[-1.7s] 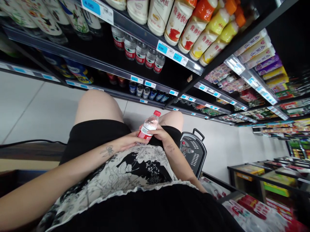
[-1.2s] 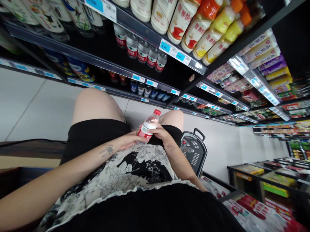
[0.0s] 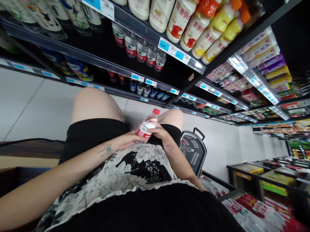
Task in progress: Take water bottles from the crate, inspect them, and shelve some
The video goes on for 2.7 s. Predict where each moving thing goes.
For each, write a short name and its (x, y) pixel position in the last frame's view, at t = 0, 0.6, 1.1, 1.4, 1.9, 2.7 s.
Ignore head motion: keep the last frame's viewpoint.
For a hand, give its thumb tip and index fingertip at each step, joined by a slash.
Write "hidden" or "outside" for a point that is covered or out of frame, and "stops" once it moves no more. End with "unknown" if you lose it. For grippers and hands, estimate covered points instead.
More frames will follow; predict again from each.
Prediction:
right hand: (146, 132)/(142, 125) (146, 132)/(142, 125) (146, 132)/(142, 125) (146, 132)/(142, 125) (146, 132)/(142, 125) (150, 120)/(143, 123)

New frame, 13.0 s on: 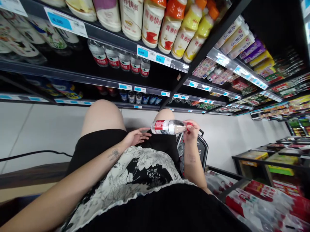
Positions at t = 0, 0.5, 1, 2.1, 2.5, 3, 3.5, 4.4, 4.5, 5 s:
clear water bottle with red cap and red-white label: (170, 127) (153, 139) (146, 130) (152, 131) stops
left hand: (143, 135)/(149, 130) (146, 131)/(155, 147) (143, 129)/(151, 131) (155, 140)/(154, 134) (154, 144)/(154, 136) stops
right hand: (187, 126)/(183, 123) (173, 125)/(169, 126) (150, 113)/(148, 114) (160, 113)/(148, 120) (159, 115)/(149, 122) (159, 114)/(148, 123) stops

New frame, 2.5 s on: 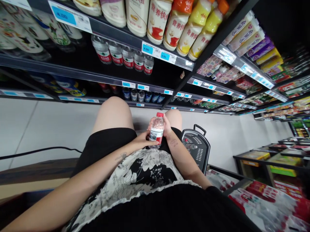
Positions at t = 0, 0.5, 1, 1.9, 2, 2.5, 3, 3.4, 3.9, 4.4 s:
clear water bottle with red cap and red-white label: (157, 130) (157, 131) (157, 131) (156, 131) (156, 131) (156, 131) (154, 127) (152, 125) (154, 126) (153, 128)
left hand: (158, 143)/(158, 134) (160, 143)/(159, 134) (159, 143)/(158, 134) (159, 143)/(159, 134) (159, 143)/(159, 134) (159, 143)/(158, 134) (157, 135)/(150, 129) (156, 135)/(150, 129) (155, 134)/(156, 133) (154, 139)/(152, 132)

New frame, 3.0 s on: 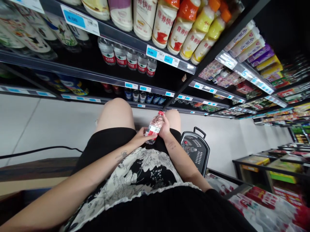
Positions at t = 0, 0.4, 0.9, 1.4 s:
left hand: (157, 136)/(151, 130) (157, 136)/(151, 130) (156, 135)/(157, 134) (154, 140)/(152, 133)

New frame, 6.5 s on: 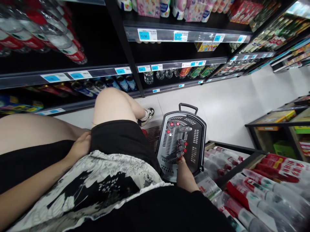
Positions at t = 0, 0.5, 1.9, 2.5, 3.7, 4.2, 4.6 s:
clear water bottle with red cap and red-white label: hidden hidden (66, 127) (71, 128) (74, 127) (76, 129) (92, 125)

